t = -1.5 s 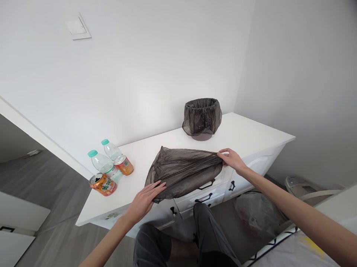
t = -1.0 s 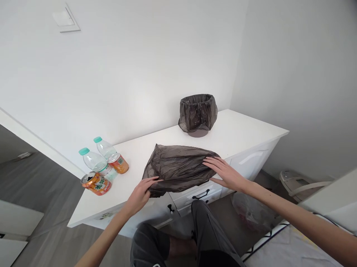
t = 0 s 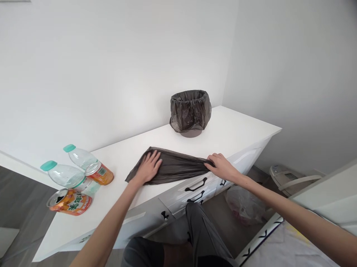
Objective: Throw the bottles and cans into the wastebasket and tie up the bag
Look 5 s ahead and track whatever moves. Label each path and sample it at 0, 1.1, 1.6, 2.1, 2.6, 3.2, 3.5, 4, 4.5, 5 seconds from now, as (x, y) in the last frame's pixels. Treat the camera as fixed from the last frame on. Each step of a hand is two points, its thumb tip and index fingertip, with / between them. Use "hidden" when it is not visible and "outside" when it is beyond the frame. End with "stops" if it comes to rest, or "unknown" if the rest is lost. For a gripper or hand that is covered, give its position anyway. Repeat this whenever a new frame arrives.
spare black trash bag: (172, 166) (149, 179) (155, 184) (155, 176) (155, 178) (197, 153) (211, 147) (210, 150) stops
left hand: (161, 161)/(161, 153) (160, 207)/(159, 187) (141, 188)/(144, 186) (159, 182)/(161, 170) (150, 187)/(151, 173) (137, 184)/(136, 175) (139, 185)/(137, 175) (138, 191)/(138, 179) (137, 195)/(137, 181) (136, 195)/(137, 181)
right hand: (206, 163)/(208, 165) (145, 175)/(150, 161) (164, 173)/(163, 173) (162, 169)/(158, 164) (162, 171)/(160, 162) (190, 163)/(186, 153) (207, 155)/(203, 146) (187, 171)/(181, 158) (169, 176)/(169, 164) (169, 177)/(169, 164)

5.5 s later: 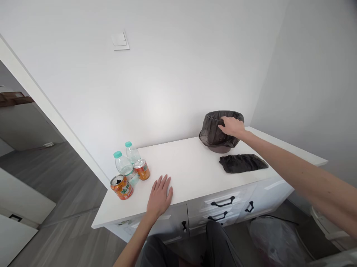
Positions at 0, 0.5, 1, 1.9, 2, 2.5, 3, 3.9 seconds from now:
mauve wastebasket: (221, 133) (205, 137) (186, 159) stops
translucent black bin liner: (221, 129) (204, 133) (185, 155) stops
left hand: (171, 189)/(171, 178) (171, 189)/(171, 179) (170, 189)/(166, 178) (170, 189)/(167, 178) (170, 189)/(167, 179) (169, 190)/(167, 179) (170, 190)/(169, 180) (138, 138)/(136, 135)
right hand: (216, 125)/(221, 117) (206, 132)/(209, 129) (193, 156)/(196, 154) (209, 179)/(208, 180) (210, 175)/(210, 177) (212, 166)/(215, 173) (213, 169)/(220, 173) (211, 167)/(219, 171)

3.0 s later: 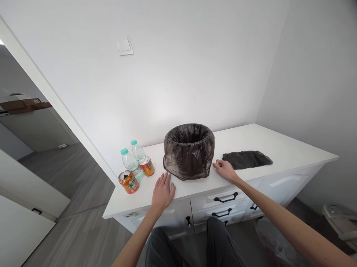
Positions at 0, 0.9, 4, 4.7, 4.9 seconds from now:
clear bottle with teal cap: (138, 152) (142, 147) (199, 136) stops
clear bottle with teal cap: (131, 163) (131, 163) hidden (182, 134) (181, 138)
left hand: (172, 184)/(172, 175) (142, 135)/(140, 133) unknown

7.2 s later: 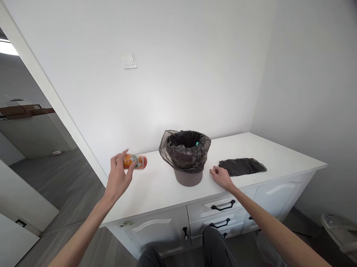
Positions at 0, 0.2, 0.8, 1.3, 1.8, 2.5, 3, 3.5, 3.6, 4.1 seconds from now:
translucent black bin liner: (186, 151) (186, 151) (186, 151) (186, 151) (186, 151) (186, 151) (189, 138) (184, 131) stops
orange soda can: (134, 162) (168, 132) (186, 144) (186, 144) (186, 144) (186, 144) (189, 143) (192, 141) (192, 138) hidden
left hand: (135, 164)/(130, 151) (166, 133)/(158, 119) (151, 166)/(149, 160) (151, 187)/(148, 179) (151, 188)/(148, 180) (153, 161)/(153, 160) (170, 132)/(164, 132) unknown
right hand: (211, 171)/(218, 175) (212, 171)/(218, 174) (212, 169)/(218, 173) (211, 170)/(218, 174) (211, 170)/(218, 174) (209, 154)/(210, 160) (217, 127)/(227, 130) (225, 115)/(232, 117) (221, 110)/(227, 111) (205, 106)/(210, 105)

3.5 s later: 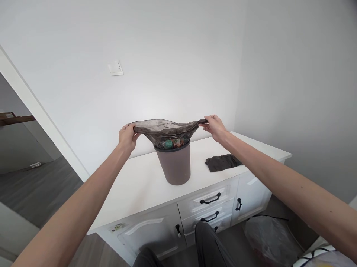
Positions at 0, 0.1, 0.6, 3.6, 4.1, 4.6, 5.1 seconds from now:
translucent black bin liner: (170, 134) (169, 132) (169, 133) (165, 192) (174, 214) (176, 219) (180, 210)
right hand: (204, 118)/(209, 119) (200, 114)/(205, 115) (186, 111)/(190, 110) (202, 150)/(205, 145) (193, 152)/(193, 149) (168, 178)/(165, 160) (186, 161)/(182, 180)

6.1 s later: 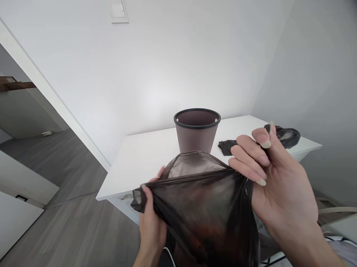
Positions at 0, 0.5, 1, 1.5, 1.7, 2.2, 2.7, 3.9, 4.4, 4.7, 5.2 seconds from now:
translucent black bin liner: (204, 208) (199, 213) (196, 222) (196, 219) (196, 217) (193, 215) (186, 225) (175, 224) (190, 218) (205, 224) (212, 229)
left hand: (153, 189)/(160, 182) (159, 160)/(159, 184) (203, 178)/(199, 172) (189, 164)/(180, 180) (181, 161)/(180, 167) (171, 162)/(177, 166) (172, 175)/(172, 191) (178, 224)/(180, 195) (202, 227)/(166, 183) (194, 211)/(179, 183) (191, 197)/(193, 214)
right hand: (280, 117)/(265, 148) (224, 151)/(222, 174) (190, 181)/(202, 194) (203, 172)/(202, 187) (203, 172)/(204, 189) (204, 162)/(205, 182) (180, 184)/(191, 201) (159, 217)/(153, 227) (185, 185)/(172, 193) (191, 179)/(180, 189) (203, 171)/(206, 205)

